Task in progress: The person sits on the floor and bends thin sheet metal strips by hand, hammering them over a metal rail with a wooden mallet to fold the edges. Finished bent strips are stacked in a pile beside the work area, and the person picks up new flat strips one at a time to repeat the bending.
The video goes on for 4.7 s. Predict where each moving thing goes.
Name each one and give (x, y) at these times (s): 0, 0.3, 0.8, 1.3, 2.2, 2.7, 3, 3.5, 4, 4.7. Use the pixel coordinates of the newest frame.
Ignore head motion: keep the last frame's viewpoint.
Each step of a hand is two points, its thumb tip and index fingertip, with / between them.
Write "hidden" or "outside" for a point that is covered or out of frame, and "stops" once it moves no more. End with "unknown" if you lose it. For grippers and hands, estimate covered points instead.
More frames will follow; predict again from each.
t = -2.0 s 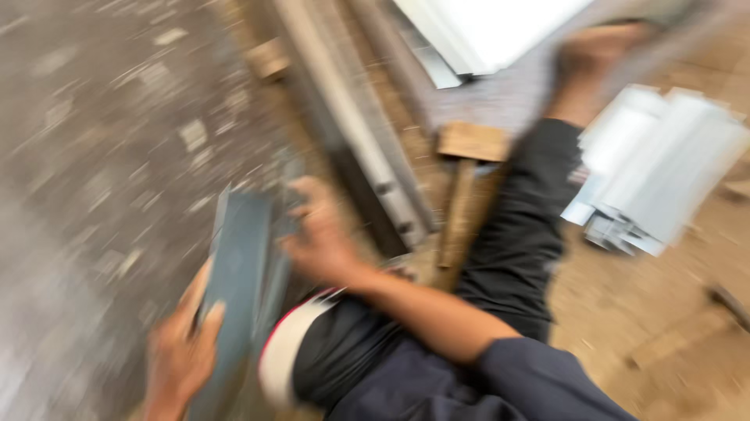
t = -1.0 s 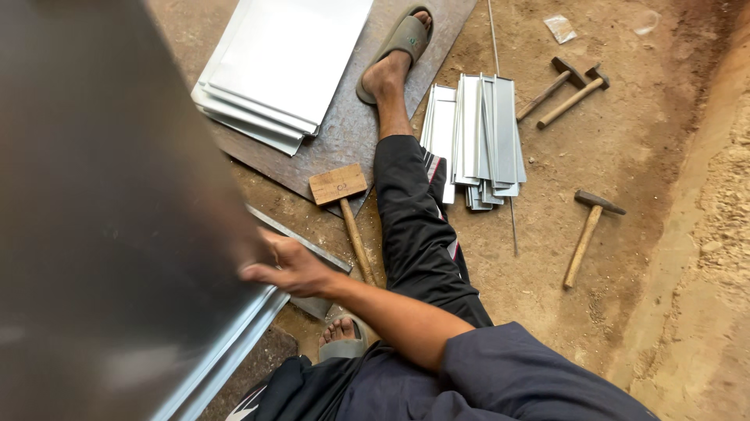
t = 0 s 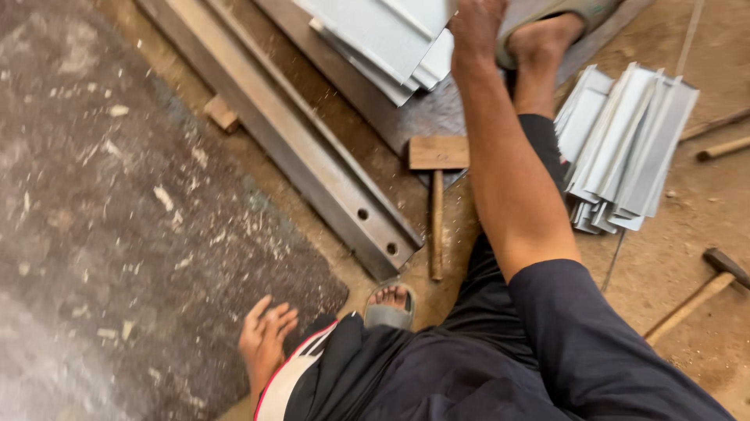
large folded metal sheets: (409, 81) (408, 65) stops
steel rail: (275, 123) (275, 123) (318, 176) (327, 168) (356, 183) stops
wooden mallet: (438, 181) (438, 181) (438, 181) (438, 181) (438, 181) (459, 178) (523, 201) (746, 328) (726, 324) (702, 319)
left hand: (272, 316)/(267, 301) (322, 270)/(317, 256) (360, 220)/(317, 205) (382, 196)/(336, 198) (338, 261)/(344, 249) outside outside (353, 343)/(364, 308) (500, 271)/(508, 251) (379, 308)/(371, 302)

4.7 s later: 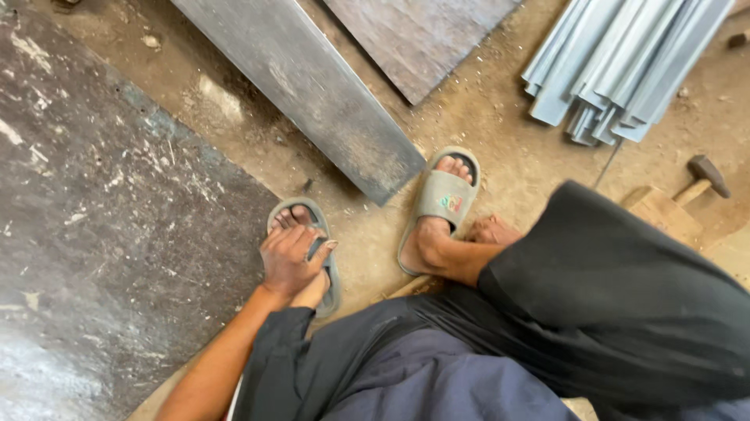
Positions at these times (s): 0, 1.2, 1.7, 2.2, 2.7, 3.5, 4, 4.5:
bunch of metal strips: (680, 58) (680, 58) (680, 58) (680, 58) (706, 37) (748, 80) (614, 134) (369, 142)
left hand: (331, 244)/(321, 237) (257, 310)/(257, 288) (269, 330)/(278, 284) (298, 305)/(301, 273) (359, 344)/(364, 305) (477, 211)/(508, 174) (459, 165)/(522, 170) (368, 203)/(381, 166)
right hand: (442, 243)/(443, 239) (452, 254)/(447, 247) (667, 72)/(682, 96) (600, 68)/(620, 88) (636, 96)/(666, 88) (736, 161)/outside (619, 219)/(649, 139) (433, 213)/(460, 206)

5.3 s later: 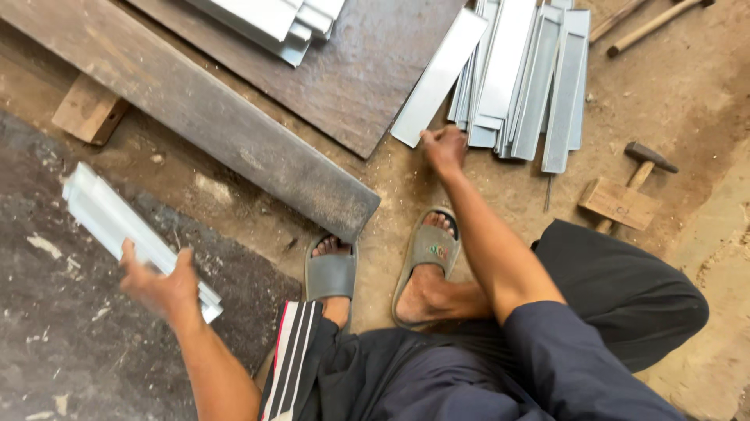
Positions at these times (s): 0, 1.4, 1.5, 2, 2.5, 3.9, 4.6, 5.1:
bunch of metal strips: (138, 240) (159, 250) (160, 250) (160, 250) (160, 250) hidden hidden hidden
bunch of metal strips: (504, 64) (504, 64) (493, 56) (496, 40) (322, 124) (177, 264) (214, 253) hidden
bunch of metal strips: (539, 82) (539, 82) (539, 82) (539, 82) (539, 82) (543, 86) (354, 222) (141, 275)
narrow metal strip: hidden hidden hidden hidden (489, 77) (489, 77) (489, 77) (482, 58)
left hand: (190, 254)/(125, 241) (140, 273)/(104, 277) (146, 273)/(103, 274) (157, 256)/(111, 250) (281, 227)/(240, 194) (179, 259)/(128, 260) (322, 284)/(318, 200) (167, 270)/(94, 259)
right hand: (420, 128)/(429, 135) (457, 89)/(481, 96) (464, 100)/(479, 103) (502, 98)/(505, 96) (410, 123)/(391, 112) (531, 125)/(539, 118) (366, 240)/(361, 235) (471, 90)/(489, 84)

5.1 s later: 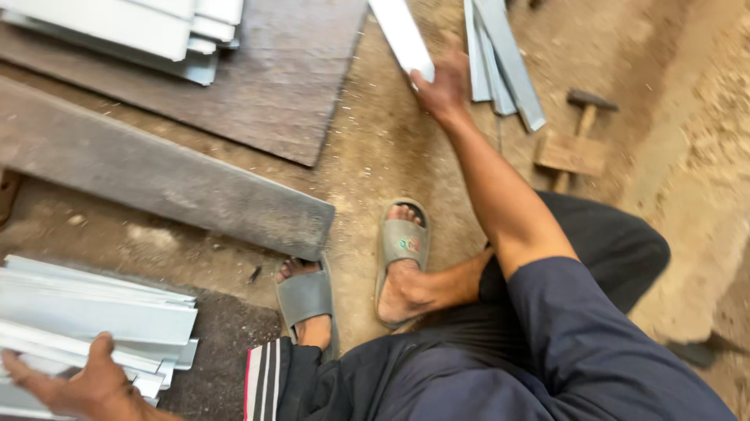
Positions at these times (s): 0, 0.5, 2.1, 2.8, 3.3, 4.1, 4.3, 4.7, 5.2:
bunch of metal strips: (76, 357) (97, 346) hidden hidden hidden hidden hidden hidden hidden
bunch of metal strips: (498, 58) (498, 58) (501, 16) (444, 28) (431, 55) (208, 210) (244, 190) (227, 186) (262, 288)
narrow metal strip: (401, 33) (428, 32) (507, 11) (440, 32) hidden hidden hidden hidden hidden
left hand: (110, 340)/(12, 355) (106, 344)/(18, 364) (88, 350)/(30, 361) (91, 340)/(42, 348) (99, 336)/(46, 339) (223, 215)/(233, 186) (198, 230)/(232, 192) (216, 264)/(120, 237) (266, 299)/(287, 254)
right hand: (398, 69)/(416, 59) (426, 96)/(444, 91) (488, 63)/(513, 63) (439, 85)/(466, 73) (426, 110)/(445, 103) (298, 269)/(288, 222) (296, 260)/(293, 221) (303, 265)/(295, 205) (356, 264)/(326, 251)

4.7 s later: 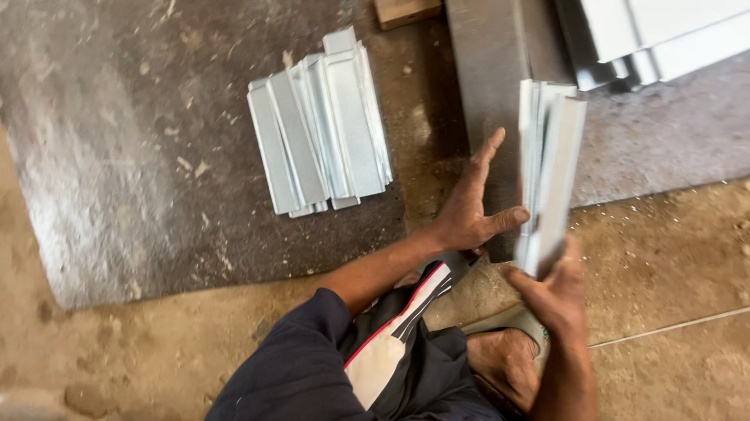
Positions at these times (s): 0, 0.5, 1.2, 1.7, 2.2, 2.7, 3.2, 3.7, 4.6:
thin metal rod: (668, 329) (668, 329) outside (666, 347) (746, 320) (504, 138) hidden hidden (524, 34)
bunch of metal strips: (547, 175) (472, 248) (275, 105) (285, 142) (288, 151) stops
narrow metal strip: hidden hidden hidden hidden (401, 92) (488, 129) (475, 121) (477, 150) (497, 143)
left hand: (522, 215)/(506, 140) (466, 256)/(530, 256) (310, 145)/(284, 113) (301, 155)/(283, 144) (422, 114)/(389, 96) (490, 131)/(462, 107) (503, 141)/(491, 108) (497, 145)/(496, 114) (544, 140)/(523, 100)
right hand: (505, 268)/(550, 232) (534, 313)/(531, 281) (675, 327)/(669, 341) (688, 309)/(680, 316) (646, 336)/(615, 351) (514, 277)/(506, 294) (517, 295)/(518, 314) outside outside

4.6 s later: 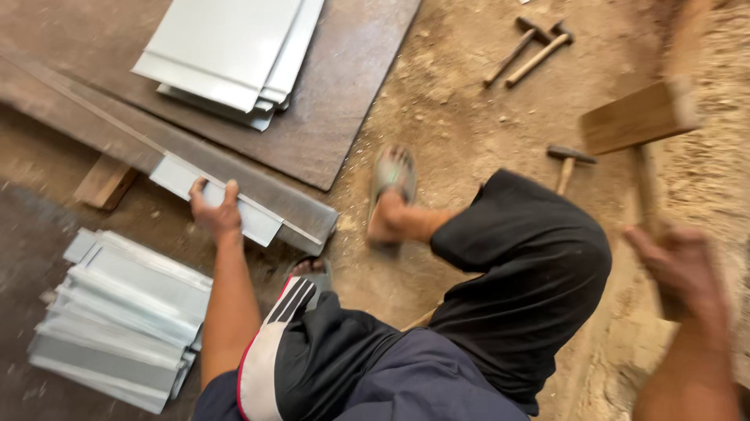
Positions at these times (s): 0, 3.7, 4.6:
wooden mallet: (642, 152) (319, 190) (298, 177)
thin metal rod: (146, 140) hidden (217, 192)
narrow metal strip: (217, 199) hidden (246, 207)
right hand: (636, 244)/(656, 265) (343, 228)/(363, 243) (316, 217)/(338, 232)

